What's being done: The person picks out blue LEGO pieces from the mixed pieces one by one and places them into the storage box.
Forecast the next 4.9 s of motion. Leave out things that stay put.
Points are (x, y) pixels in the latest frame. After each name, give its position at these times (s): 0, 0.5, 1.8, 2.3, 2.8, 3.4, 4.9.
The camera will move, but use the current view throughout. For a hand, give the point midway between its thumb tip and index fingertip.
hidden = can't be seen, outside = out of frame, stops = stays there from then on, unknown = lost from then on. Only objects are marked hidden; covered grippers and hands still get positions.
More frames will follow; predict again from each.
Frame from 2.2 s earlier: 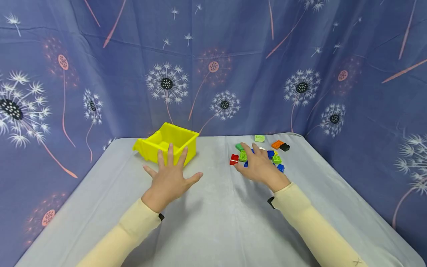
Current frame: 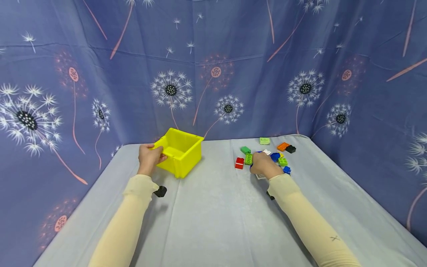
blue LEGO brick: (252, 168) (251, 168) (245, 158) (229, 146) (212, 134) (197, 129) hidden
right hand: (258, 170) (257, 169) (248, 161) (232, 147) (214, 136) (200, 129) (181, 142)

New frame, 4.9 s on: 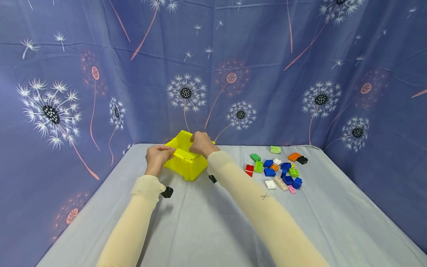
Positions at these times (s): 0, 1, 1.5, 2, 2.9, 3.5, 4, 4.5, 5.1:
blue LEGO brick: (268, 163) (268, 163) (268, 163) hidden hidden (263, 157) (254, 150) (245, 142) (232, 134)
right hand: (193, 145) (251, 134) (269, 153) (271, 163) (271, 164) (267, 159) (256, 152) (248, 143) (233, 134)

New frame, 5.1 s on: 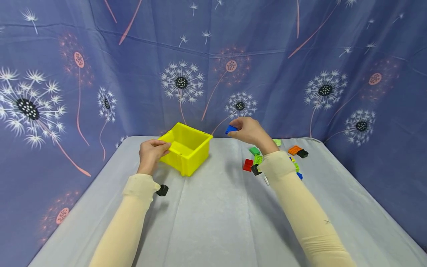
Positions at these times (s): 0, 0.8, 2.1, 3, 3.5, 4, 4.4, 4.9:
blue LEGO brick: (232, 130) (209, 126) (185, 142) hidden hidden hidden hidden hidden
right hand: (233, 129) (211, 125) (188, 146) (202, 127) (231, 126) (254, 138) (263, 150) (270, 163)

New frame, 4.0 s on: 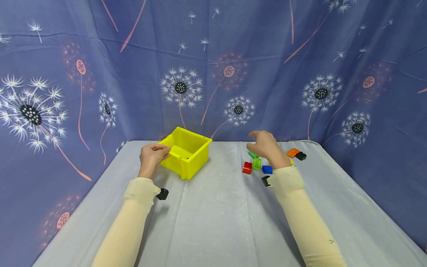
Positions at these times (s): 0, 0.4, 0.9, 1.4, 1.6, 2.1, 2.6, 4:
blue LEGO brick: (268, 169) (268, 169) (268, 169) (268, 170) (269, 171) (268, 169) (259, 153) (207, 130)
right hand: (253, 140) (262, 152) (269, 165) (270, 167) (270, 168) (269, 166) (264, 159) (207, 131)

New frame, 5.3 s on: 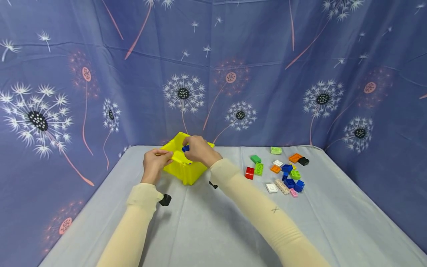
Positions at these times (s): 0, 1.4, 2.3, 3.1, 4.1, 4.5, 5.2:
blue LEGO brick: (186, 148) (183, 156) (189, 162) stops
right hand: (187, 150) (186, 155) (209, 142) (270, 137) (283, 152) (284, 159) (287, 165)

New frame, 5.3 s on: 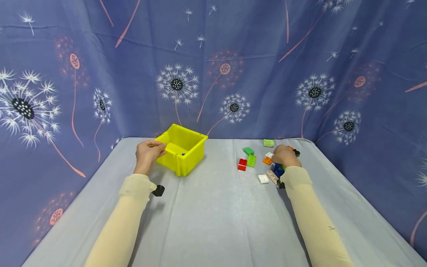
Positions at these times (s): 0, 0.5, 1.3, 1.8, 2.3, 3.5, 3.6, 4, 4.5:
blue LEGO brick: hidden hidden (269, 140) (256, 135) (244, 137) (227, 127) (223, 126) (209, 127) (190, 132)
right hand: (279, 157) (279, 157) (273, 141) (258, 135) (245, 136) (229, 126) (226, 125) (210, 126) (192, 132)

